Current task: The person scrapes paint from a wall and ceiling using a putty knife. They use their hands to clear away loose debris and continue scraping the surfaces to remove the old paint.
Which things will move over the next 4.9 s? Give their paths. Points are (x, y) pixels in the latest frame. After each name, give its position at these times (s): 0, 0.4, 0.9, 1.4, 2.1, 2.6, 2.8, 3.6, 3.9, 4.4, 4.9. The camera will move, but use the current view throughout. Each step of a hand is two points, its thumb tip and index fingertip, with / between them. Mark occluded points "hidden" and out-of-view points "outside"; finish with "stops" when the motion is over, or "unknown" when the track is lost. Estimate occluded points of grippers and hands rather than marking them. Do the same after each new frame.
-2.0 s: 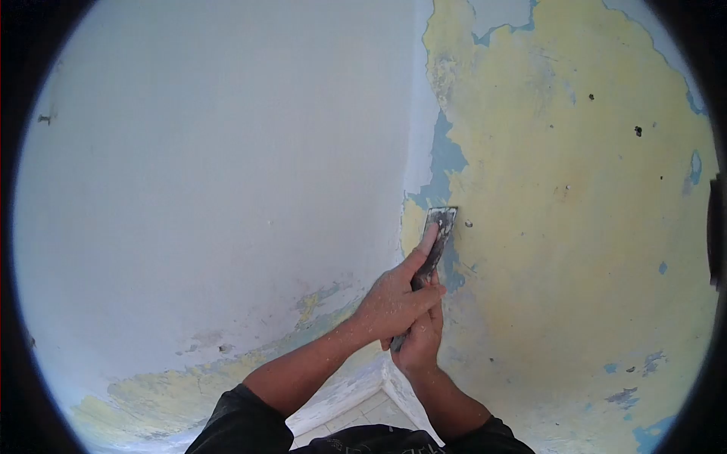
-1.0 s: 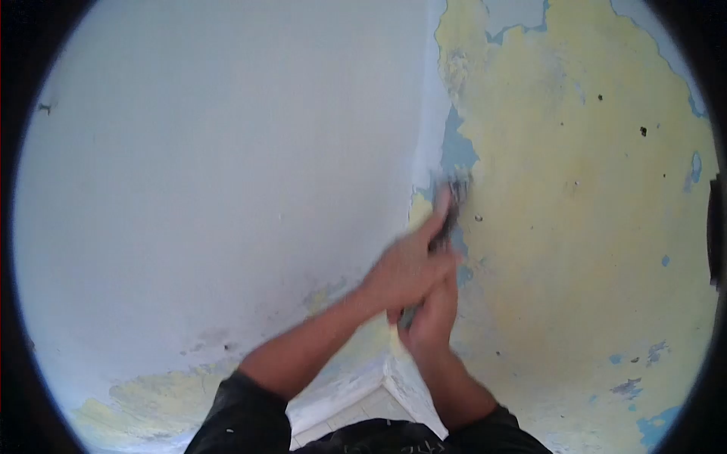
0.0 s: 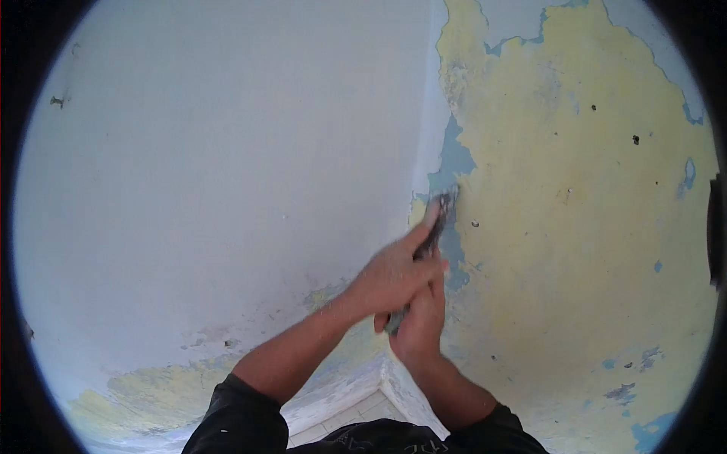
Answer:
metal putty knife: (426, 250) (418, 251) (412, 259) (413, 244) (418, 237) (415, 252) (425, 229) (418, 216) (420, 215) (414, 242) (423, 245)
left hand: (441, 262)/(429, 204) (434, 259)/(423, 200) (427, 269)/(415, 212) (429, 255)/(416, 205) (437, 247)/(421, 200) (431, 255)/(414, 204) (440, 242)/(422, 188) (435, 229)/(416, 175) (438, 223)/(422, 175) (433, 247)/(418, 186) (436, 253)/(422, 199)
right hand: (415, 268)/(419, 236) (411, 273)/(416, 244) (407, 276)/(413, 249) (408, 266)/(413, 236) (416, 255)/(418, 226) (411, 269)/(417, 238) (423, 251)/(425, 225) (412, 241)/(415, 211) (418, 240)/(420, 213) (415, 252)/(414, 225) (423, 266)/(429, 240)

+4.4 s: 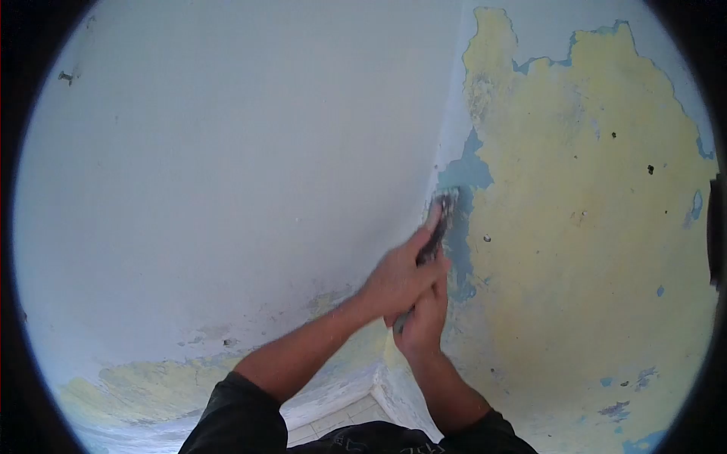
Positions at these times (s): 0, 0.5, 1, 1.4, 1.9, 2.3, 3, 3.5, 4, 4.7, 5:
metal putty knife: (427, 253) (434, 256) (428, 251) (432, 242) (419, 246) (414, 257) (411, 259) (431, 237) (419, 253) (420, 264) (425, 250)
left hand: (446, 259)/(434, 197) (447, 265)/(436, 210) (448, 260)/(432, 204) (445, 253)/(432, 198) (429, 259)/(427, 204) (417, 271)/(419, 220) (415, 272)/(413, 220) (435, 251)/(429, 197) (419, 265)/(417, 210) (426, 272)/(425, 218) (436, 258)/(430, 205)
right hand: (427, 263)/(428, 236) (434, 278)/(440, 252) (427, 266)/(426, 242) (426, 259)/(419, 242) (403, 265)/(405, 250) (396, 274)/(397, 256) (397, 275)/(397, 260) (417, 267)/(410, 249) (404, 271)/(401, 253) (418, 269)/(407, 255) (419, 260)/(409, 251)

